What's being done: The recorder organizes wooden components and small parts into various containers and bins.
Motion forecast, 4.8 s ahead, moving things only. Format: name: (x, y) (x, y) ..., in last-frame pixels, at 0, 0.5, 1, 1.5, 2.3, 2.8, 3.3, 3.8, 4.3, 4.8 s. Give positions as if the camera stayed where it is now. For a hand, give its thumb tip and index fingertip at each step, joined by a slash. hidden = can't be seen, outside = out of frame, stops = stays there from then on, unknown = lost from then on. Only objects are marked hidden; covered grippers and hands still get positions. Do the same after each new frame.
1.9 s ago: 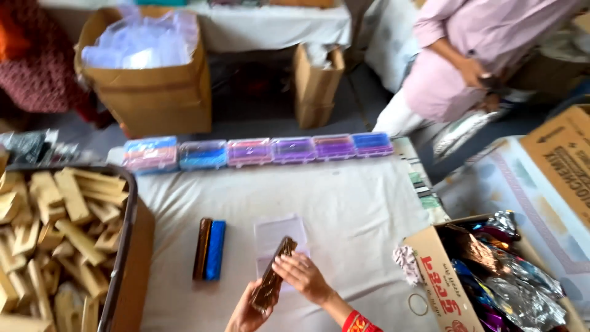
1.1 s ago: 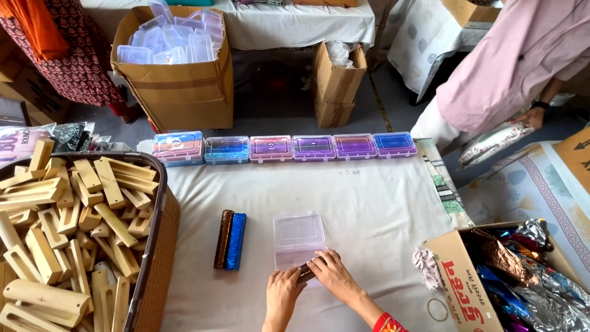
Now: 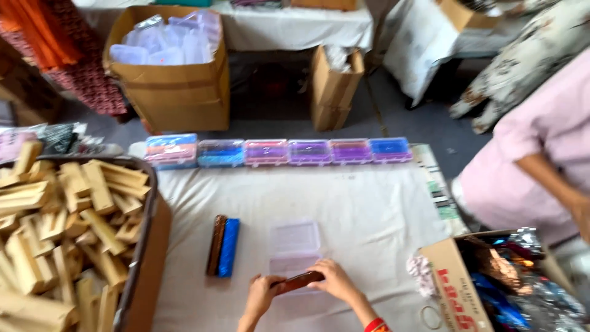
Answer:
blue foil-wrapped roll: (229, 247) (229, 247) (229, 247) (229, 247) (229, 237) (232, 245) (267, 268) (280, 280) (286, 267) (291, 272)
left hand: (284, 283)/(286, 278) (279, 283)/(282, 278) (281, 285)/(284, 282) (267, 277)/(266, 269) (232, 261)/(226, 251) (236, 268)/(229, 256) (262, 282)/(259, 272) (266, 279)/(276, 276) (287, 276)/(284, 259) (287, 275)/(286, 264)
right hand: (310, 284)/(308, 269) (313, 274)/(310, 271) (312, 280)/(309, 275) (314, 274)/(311, 265) (310, 278)/(308, 268) (300, 284)/(298, 273) (286, 270)/(274, 254) (297, 273)/(285, 262) (301, 274)/(296, 256) (302, 273)/(300, 263)

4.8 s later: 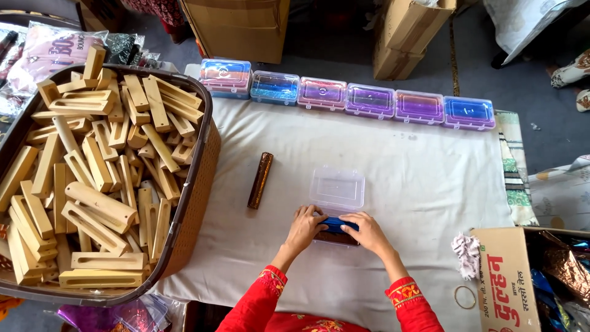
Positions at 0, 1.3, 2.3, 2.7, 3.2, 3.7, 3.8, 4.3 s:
brown foil-wrapped roll: (260, 180) (260, 180) (262, 173) (283, 190) (337, 224) (332, 216) stops
left hand: (327, 226)/(327, 216) (324, 226)/(323, 219) (265, 192)/(249, 179) (281, 202)/(262, 199) (315, 226)/(327, 230) (296, 214)/(293, 207) (311, 217)/(309, 206) (320, 217)/(324, 207)
right hand: (342, 227)/(341, 218) (351, 223)/(348, 218) (373, 233)/(374, 228) (347, 229)/(350, 218) (341, 230)/(339, 220) (341, 223)/(338, 209) (339, 221)/(336, 207) (345, 222)/(344, 208)

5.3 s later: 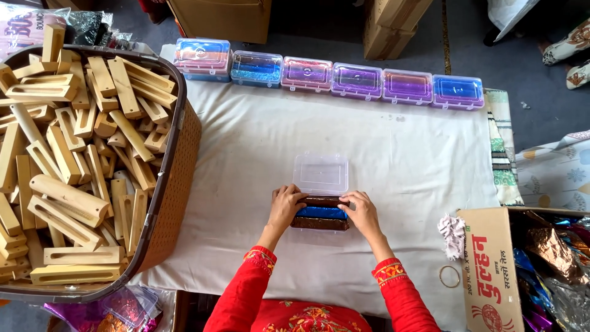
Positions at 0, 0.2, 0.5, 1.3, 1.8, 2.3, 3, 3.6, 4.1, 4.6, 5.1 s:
left hand: (304, 204)/(306, 195) (298, 199)/(299, 191) (292, 197)/(291, 191) (289, 204)/(286, 200) (294, 218)/(293, 215) (292, 220)/(288, 209) (290, 206)/(291, 206) (291, 208)/(286, 198) (291, 208)/(291, 205) (292, 210)/(290, 204) (286, 202)/(293, 209)
right hand: (339, 205)/(341, 200) (345, 202)/(345, 197) (347, 201)/(349, 193) (350, 207)/(349, 202) (352, 224)/(352, 213) (347, 223)/(350, 216) (351, 214)/(349, 212) (348, 216)/(350, 215) (350, 214)/(349, 214) (350, 198)/(348, 187) (356, 206)/(349, 199)

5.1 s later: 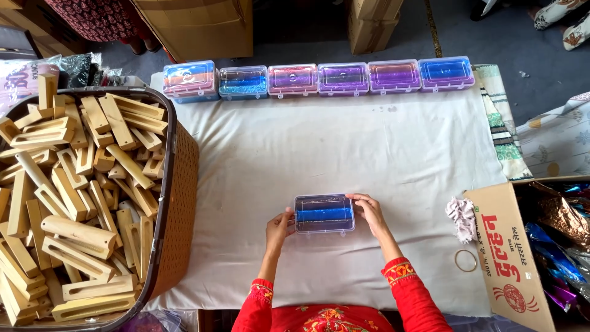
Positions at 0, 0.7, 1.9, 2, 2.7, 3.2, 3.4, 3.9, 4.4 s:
brown foil-wrapped roll: (324, 225) (323, 222) (320, 216) (316, 222) (311, 224) (310, 223) stops
blue foil-wrapped roll: (324, 214) (321, 211) (318, 205) (314, 209) (312, 211) (310, 211) (335, 207) (306, 210) (307, 208)
brown foil-wrapped roll: (324, 202) (322, 200) (316, 196) (311, 200) (305, 201) (306, 201) (332, 197) (305, 199) (305, 196)
clear plastic hinged box: (324, 214) (322, 211) (318, 207) (314, 210) (316, 211) (315, 212) (319, 208) (314, 210) (315, 207)
crumpled pinkish-white cloth: (462, 219) (462, 219) (383, 226) (380, 217) (331, 199) (335, 198) (308, 201) (323, 206) (322, 201)
left hand: (286, 208)/(295, 214) (297, 217)/(290, 209) (300, 228)/(297, 211) (298, 228)/(294, 212) (302, 230)/(301, 213) (294, 218)/(286, 207) stops
right hand: (356, 202)/(348, 196) (351, 208)/(355, 196) (378, 227)/(387, 223) (374, 216)/(380, 212) (326, 212)/(323, 199) (327, 210)/(327, 194) (303, 218)/(303, 202) (332, 211)/(327, 201) (328, 213)/(328, 207)

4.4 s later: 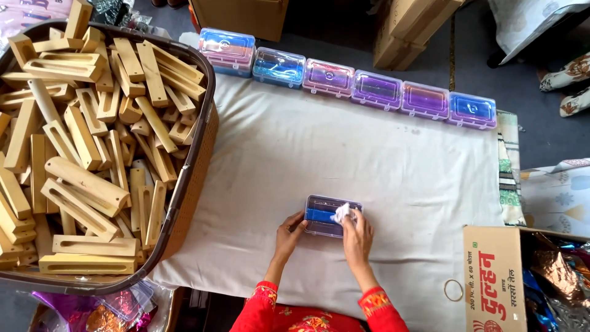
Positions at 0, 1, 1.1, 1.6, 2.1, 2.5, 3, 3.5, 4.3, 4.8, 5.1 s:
brown foil-wrapped roll: (326, 229) (329, 232) (323, 230) (322, 232) (327, 231) (349, 237) (345, 232) (317, 230) (345, 235) (350, 236) (345, 236)
blue foil-wrapped roll: (323, 217) (330, 220) (325, 219) (322, 220) (329, 219) (347, 225) (345, 220) (317, 218) (338, 222) (349, 224) (336, 223)
brown foil-wrapped roll: (327, 205) (334, 208) (334, 207) (323, 209) (334, 208) (345, 214) (343, 209) (335, 209) (337, 210) (346, 212) (334, 210)
crumpled pinkish-white cloth: (342, 213) (351, 227) (344, 225) (347, 210) (350, 230) (324, 220) (311, 206) (333, 224) (323, 230) (325, 204) (326, 234)
right hand: (341, 226)/(342, 219) (344, 237)/(350, 223) (336, 237)/(340, 221) (339, 219)/(339, 203) (338, 244)/(342, 230) (309, 236)/(319, 212) (298, 229)/(310, 204) (313, 247)/(332, 219) (306, 266)/(314, 229) (302, 237)/(318, 202) (310, 269)/(320, 230)

